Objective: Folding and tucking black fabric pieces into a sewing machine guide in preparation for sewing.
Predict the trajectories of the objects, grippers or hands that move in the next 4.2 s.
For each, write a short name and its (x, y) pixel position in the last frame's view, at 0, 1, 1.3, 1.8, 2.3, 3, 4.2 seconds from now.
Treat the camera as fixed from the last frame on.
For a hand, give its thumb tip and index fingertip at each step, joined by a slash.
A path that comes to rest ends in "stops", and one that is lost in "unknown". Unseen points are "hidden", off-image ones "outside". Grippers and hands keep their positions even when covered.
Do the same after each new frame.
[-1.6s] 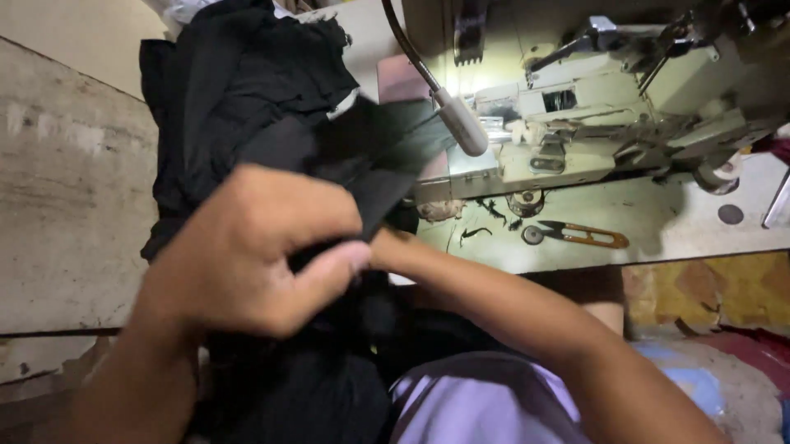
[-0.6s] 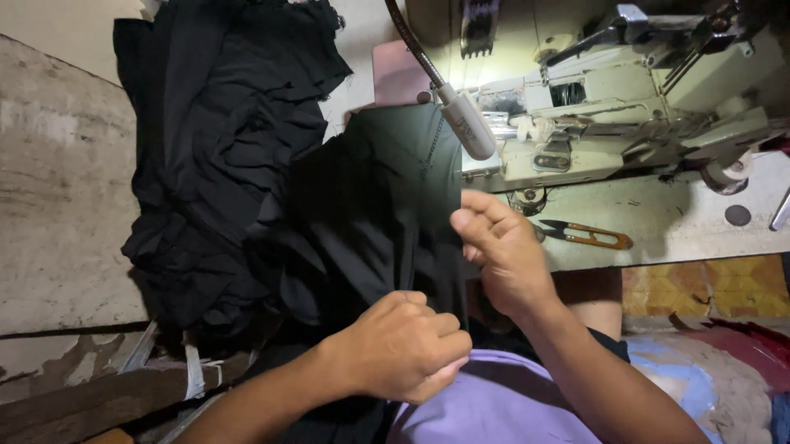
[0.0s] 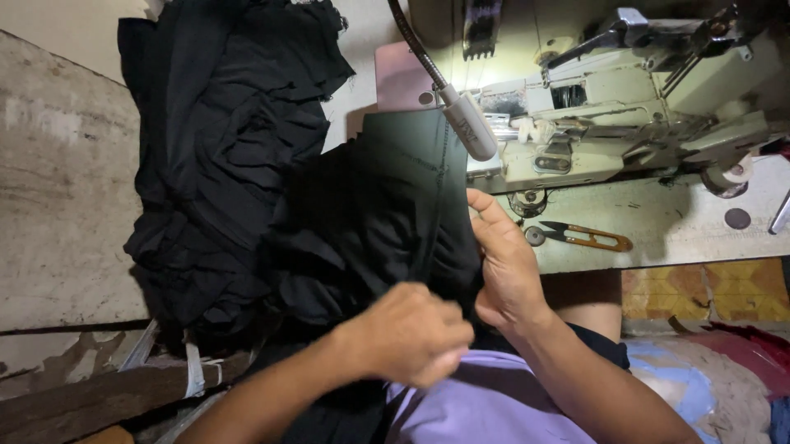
black fabric garment piece: (383, 222) (392, 251) (396, 256) stops
left hand: (458, 356)/(449, 342) (432, 176)/(443, 165) (434, 180)/(463, 157) (434, 183)/(461, 160) (429, 186)/(458, 162) stops
right hand: (461, 211)/(454, 193) (482, 215)/(463, 218) (482, 216)/(463, 227) (483, 223)/(466, 228) (477, 225)/(457, 232) (474, 223)/(457, 233) (471, 219)/(457, 229)

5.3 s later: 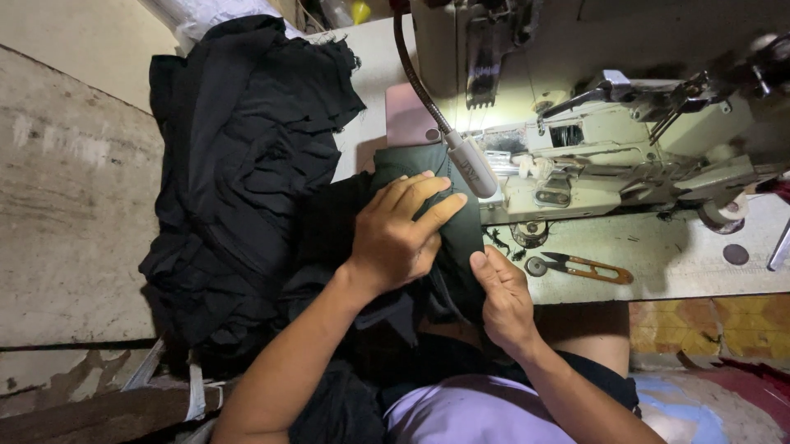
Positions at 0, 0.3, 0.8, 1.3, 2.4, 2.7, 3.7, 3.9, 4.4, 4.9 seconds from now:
black fabric garment piece: (401, 290) (400, 285) (405, 274) (409, 268) (409, 274) (405, 273) (401, 262) (399, 245) (407, 237) (366, 269)
left hand: (433, 220)/(463, 199) (429, 212)/(449, 204) (441, 189)/(453, 187) (447, 185)/(433, 197) (460, 203)/(453, 204) (459, 204)/(453, 196) (436, 181)/(452, 168) (409, 156)/(435, 154) (384, 256)/(364, 264) (321, 238)/(316, 225)
right hand: (480, 252)/(464, 275) (478, 267)/(459, 275) (490, 264)/(466, 271) (485, 278)/(469, 298) (482, 230)/(470, 221) (495, 233)/(476, 222) (484, 240)/(470, 257) (473, 219)/(475, 248) (487, 215)/(480, 240) (485, 243)/(469, 227)

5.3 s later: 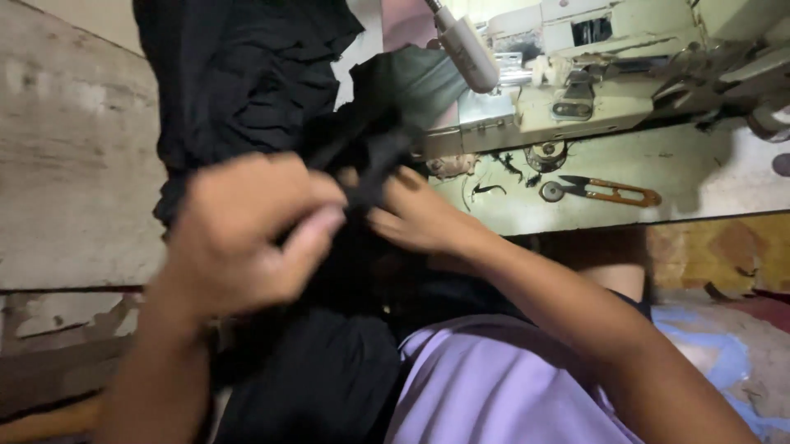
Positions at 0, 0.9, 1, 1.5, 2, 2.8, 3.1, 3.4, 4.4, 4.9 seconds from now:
black fabric garment piece: (370, 148) (398, 185) (400, 183) (429, 201) (414, 158) (414, 144) (402, 153) (404, 144) (368, 151) (398, 163)
left hand: (334, 209)/(338, 208) (445, 304)/(437, 306) (460, 302)/(455, 301) (437, 139)/(453, 105) (407, 81)/(422, 45) (422, 194)/(420, 190) (451, 214)/(472, 186) (412, 201)/(415, 195) (338, 194)/(351, 189) (388, 143)/(402, 126)
right hand: (372, 211)/(347, 178) (479, 170)/(474, 163) (486, 171)/(477, 163) (485, 189)/(469, 185) (470, 137)/(483, 169) (492, 167)/(481, 202) (493, 171)/(485, 205) (533, 177)/(510, 184) (468, 167)/(457, 164) (589, 191)/(603, 168)

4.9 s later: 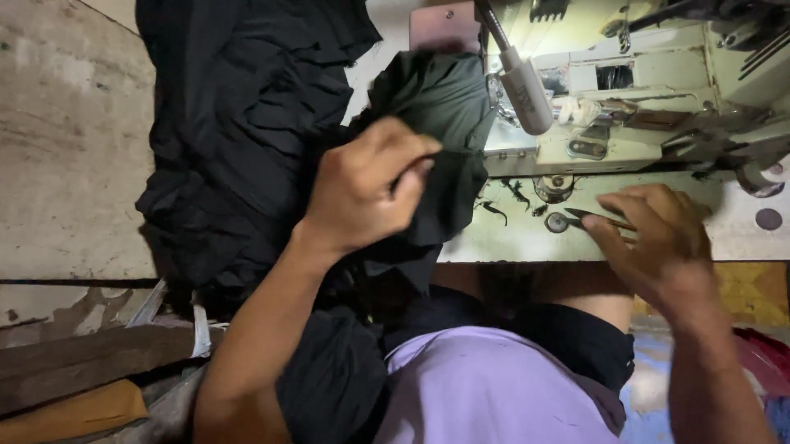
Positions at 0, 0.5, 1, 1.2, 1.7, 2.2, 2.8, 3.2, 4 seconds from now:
black fabric garment piece: (426, 185) (432, 205) (459, 191) (455, 211) (427, 173) (427, 173) (427, 175) (425, 201) (428, 189)
orange thread snips: (599, 221) (599, 233) (562, 172) (510, 160) (558, 180) (596, 203) (597, 219) stops
left hand: (414, 162)/(432, 148) (461, 129)/(458, 147) (451, 123)/(449, 140) (462, 138)/(454, 142) (368, 142)/(365, 160) (352, 174)/(353, 190) (480, 287)/(466, 289) (525, 329)/(515, 329) (408, 207)/(404, 190)
right hand: (590, 224)/(604, 203) (601, 241)/(598, 237) (538, 183)/(535, 157) (489, 163)/(528, 172) (532, 178)/(531, 175) (577, 192)/(579, 199) (458, 196)/(463, 170) (469, 206)/(476, 179) (505, 194)/(495, 191)

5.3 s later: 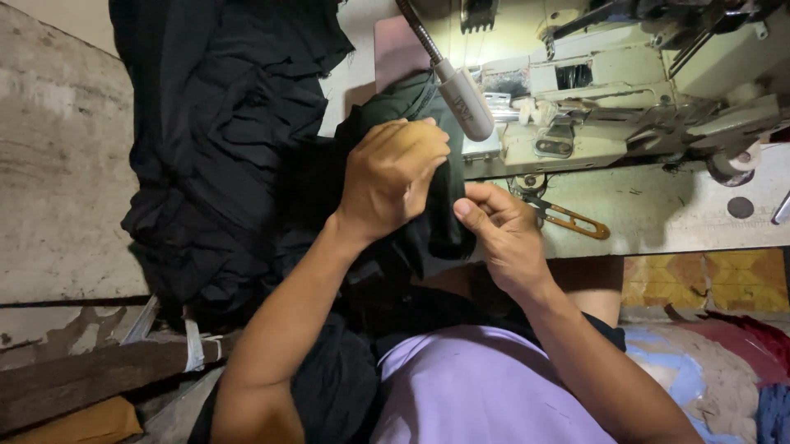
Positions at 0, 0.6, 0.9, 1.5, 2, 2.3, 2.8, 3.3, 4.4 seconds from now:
black fabric garment piece: (401, 228) (416, 226) (410, 221) (417, 219) (426, 216) (415, 217) (408, 223) (411, 223) (409, 181)
left hand: (447, 150)/(445, 150) (447, 160)/(468, 143) (446, 159)/(465, 141) (448, 151)/(464, 131) (450, 151)/(459, 136) (447, 150)/(463, 133) (442, 156)/(460, 133) (436, 158)/(459, 136) (424, 117)/(442, 93)
right hand: (460, 200)/(450, 190) (473, 210)/(464, 200) (474, 212)/(465, 205) (475, 201)/(469, 196) (467, 207)/(458, 203) (467, 208)/(458, 205) (465, 208)/(457, 207) (473, 224)/(463, 214) (489, 189)/(487, 180)

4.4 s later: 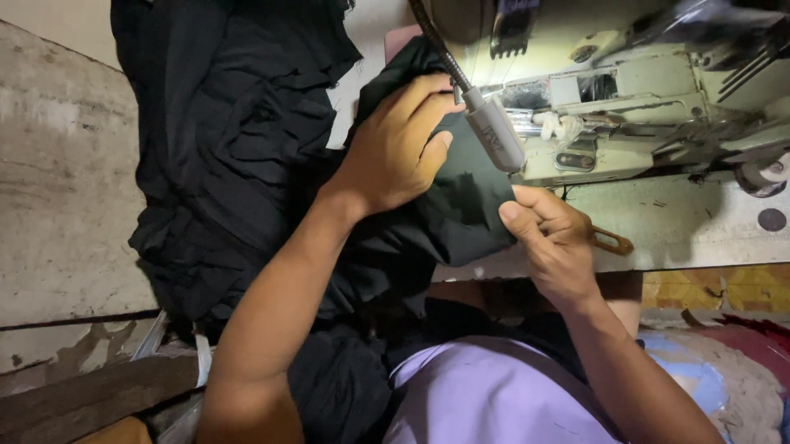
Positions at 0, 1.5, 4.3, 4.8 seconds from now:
black fabric garment piece: (426, 203) (403, 189) (393, 181) (402, 244)
left hand: (441, 135)/(459, 110) (421, 67)/(419, 58) (399, 57)/(396, 69) (410, 178)/(418, 173)
right hand: (508, 207)/(505, 196) (465, 191)/(464, 224) outside (603, 255)/(607, 255)

